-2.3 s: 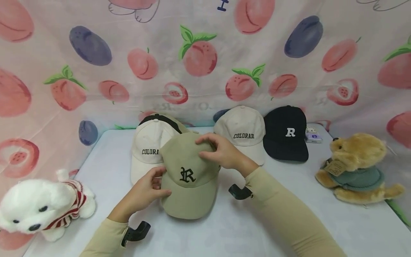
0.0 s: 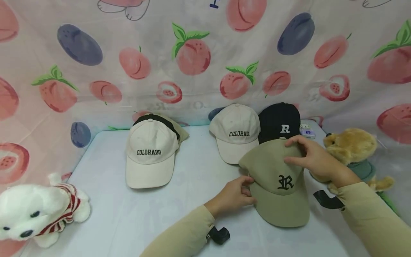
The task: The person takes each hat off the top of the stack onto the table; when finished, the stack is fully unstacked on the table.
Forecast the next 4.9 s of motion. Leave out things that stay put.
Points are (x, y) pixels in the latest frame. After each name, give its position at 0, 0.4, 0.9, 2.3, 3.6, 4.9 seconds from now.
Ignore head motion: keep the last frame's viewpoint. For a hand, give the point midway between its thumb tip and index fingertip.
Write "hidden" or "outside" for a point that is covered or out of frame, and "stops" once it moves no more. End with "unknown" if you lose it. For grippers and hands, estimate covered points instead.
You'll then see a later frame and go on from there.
khaki cap with black gothic R: (279, 182) (286, 180) (292, 178) stops
left hand: (256, 192) (265, 190) (272, 188) (254, 179) (194, 172) (136, 171)
right hand: (285, 152) (293, 148) (298, 146) (294, 137) (247, 151) (204, 162)

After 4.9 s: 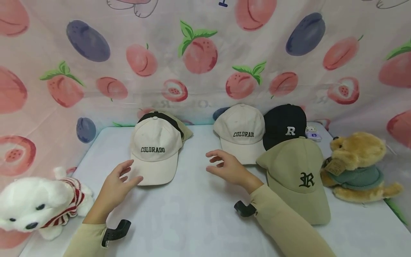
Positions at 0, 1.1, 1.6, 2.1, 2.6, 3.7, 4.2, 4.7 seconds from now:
white COLORADO cap: (155, 151) (155, 151) (153, 154) (151, 156) (152, 160) (162, 169) (181, 174) (197, 177)
left hand: (140, 168) (139, 166) (139, 168) (138, 168) (138, 174) (146, 183) (163, 187) (177, 189)
right hand: (208, 162) (190, 150) (178, 142) (172, 137) (170, 143) (177, 145) (195, 145) (207, 146)

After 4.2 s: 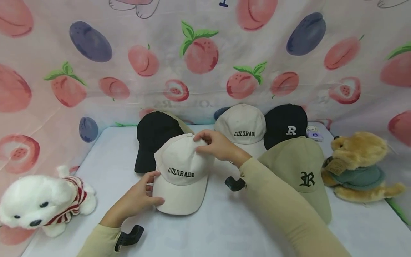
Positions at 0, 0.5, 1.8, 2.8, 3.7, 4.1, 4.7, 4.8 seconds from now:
white COLORADO cap: (182, 173) (197, 176) (233, 180) (234, 180) (244, 179) (244, 179) (241, 180) (241, 180)
left hand: (164, 186) (178, 188) (212, 193) (213, 196) (226, 195) (226, 193) (216, 187) (213, 186)
right hand: (196, 144) (208, 145) (239, 149) (242, 149) (250, 149) (251, 149) (253, 145) (252, 145)

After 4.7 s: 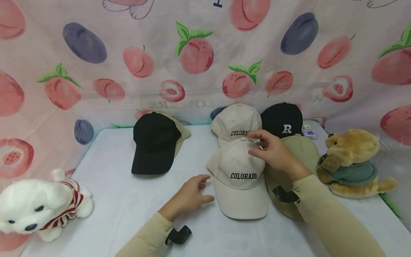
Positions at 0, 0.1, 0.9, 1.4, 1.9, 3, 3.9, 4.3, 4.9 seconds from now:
left hand: (214, 187) (210, 185) (178, 176) (156, 170) (140, 157) stops
right hand: (249, 144) (249, 144) (229, 153) (211, 159) (199, 152) (187, 146) (182, 144) stops

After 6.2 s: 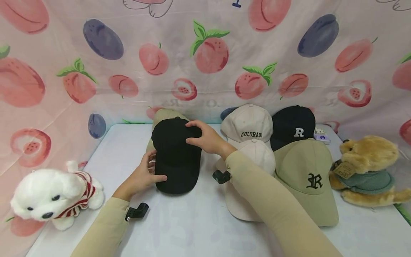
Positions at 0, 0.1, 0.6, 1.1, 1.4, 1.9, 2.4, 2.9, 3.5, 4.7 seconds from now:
plain black cap: (177, 156) (177, 156) (182, 162) (188, 169) (191, 172) (194, 176) (197, 181) (198, 182) stops
left hand: (163, 163) (163, 163) (167, 168) (172, 175) (173, 179) (176, 183) (179, 188) (180, 188) (183, 191) (181, 184)
right hand: (187, 132) (188, 132) (193, 135) (197, 138) (198, 141) (204, 146) (205, 148) (206, 149) (207, 148) (205, 151)

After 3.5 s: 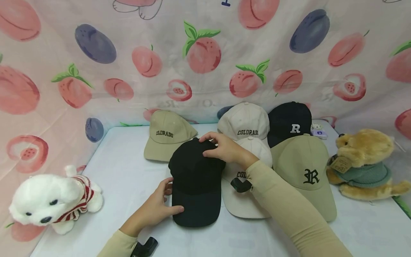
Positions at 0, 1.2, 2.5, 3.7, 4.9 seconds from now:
khaki COLORADO cap: (166, 135) (166, 135) (166, 135) (167, 135) (186, 131)
left hand: (180, 191) (178, 185) (156, 148) (152, 145) (173, 143)

